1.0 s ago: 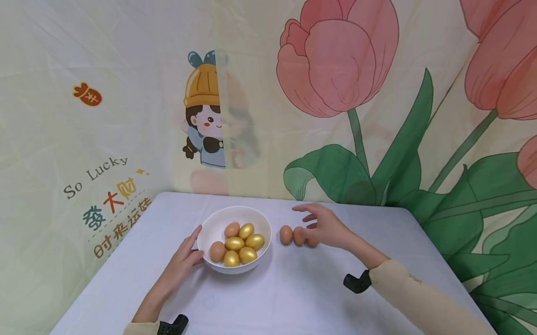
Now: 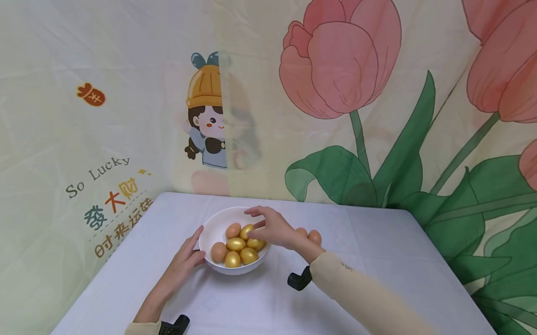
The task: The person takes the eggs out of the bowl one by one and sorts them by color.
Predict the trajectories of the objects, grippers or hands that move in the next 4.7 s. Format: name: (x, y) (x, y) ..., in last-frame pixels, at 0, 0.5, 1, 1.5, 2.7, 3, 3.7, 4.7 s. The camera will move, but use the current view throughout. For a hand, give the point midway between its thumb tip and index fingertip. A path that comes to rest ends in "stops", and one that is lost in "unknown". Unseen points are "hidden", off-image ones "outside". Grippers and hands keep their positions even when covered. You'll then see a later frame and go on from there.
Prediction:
brown egg: (233, 231) (233, 231) (230, 231) (222, 234) (221, 229) (228, 226) (270, 219) (329, 233)
right hand: (243, 225) (232, 228) (226, 226) (217, 232) (216, 228) (224, 224) (265, 217) (327, 231)

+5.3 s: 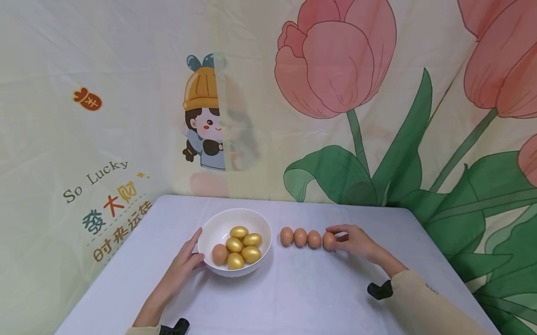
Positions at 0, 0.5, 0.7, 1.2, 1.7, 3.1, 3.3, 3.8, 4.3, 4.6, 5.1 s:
right hand: (326, 239) (325, 239) (325, 239) (325, 239) (323, 239) (307, 227) (291, 227) (255, 232) (230, 241) (222, 244) (213, 251)

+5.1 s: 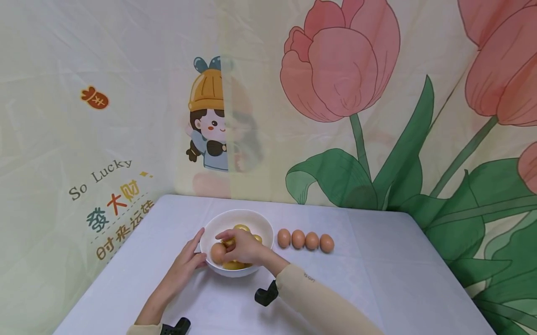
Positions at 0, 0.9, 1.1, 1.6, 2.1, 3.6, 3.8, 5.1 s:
brown egg: (218, 253) (214, 248) (218, 242) (243, 231) (285, 229) (341, 244) stops
right hand: (215, 251) (209, 248) (214, 244) (239, 234) (281, 232) (339, 245) stops

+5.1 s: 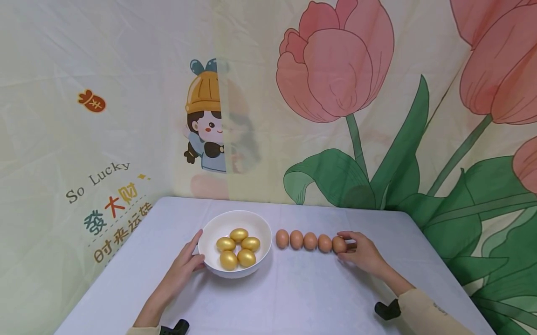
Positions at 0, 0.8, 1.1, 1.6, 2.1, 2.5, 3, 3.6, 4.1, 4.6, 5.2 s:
golden egg: (226, 245) (226, 245) (226, 245) (226, 245) (226, 245) (226, 245) (220, 245) (213, 246) (212, 246) (218, 237) (263, 228)
right hand: (337, 247) (327, 236) (306, 231) (268, 230) (238, 236) (228, 238) (219, 243) (209, 249) (208, 248) (213, 239) (259, 229)

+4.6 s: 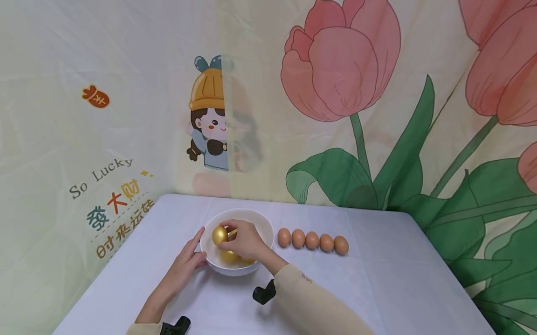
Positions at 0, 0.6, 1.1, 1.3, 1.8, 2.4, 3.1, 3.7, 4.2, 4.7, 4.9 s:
golden egg: (220, 235) (266, 226) (285, 230) (288, 235) (287, 244) (286, 252) stops
right hand: (215, 237) (262, 228) (283, 231) (286, 236) (285, 246) (282, 253) (282, 254) (285, 255) (287, 241) (269, 231) (259, 231)

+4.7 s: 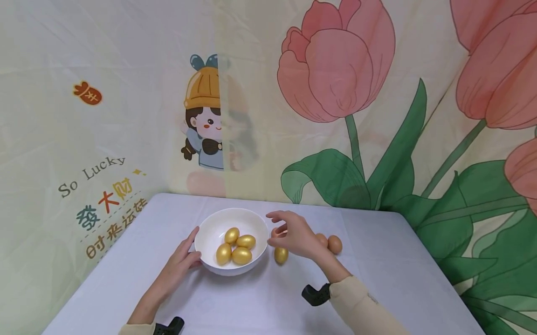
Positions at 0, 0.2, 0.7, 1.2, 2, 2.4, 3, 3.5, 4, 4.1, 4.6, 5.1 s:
golden egg: (224, 254) (224, 254) (224, 254) (224, 254) (219, 254) (217, 255) (216, 253) (217, 245) (221, 235) (224, 234) (265, 233) (293, 242)
right hand: (265, 230) (255, 231) (235, 240) (226, 245) (215, 251) (211, 255) (210, 254) (212, 245) (217, 236) (220, 235) (263, 234) (291, 244)

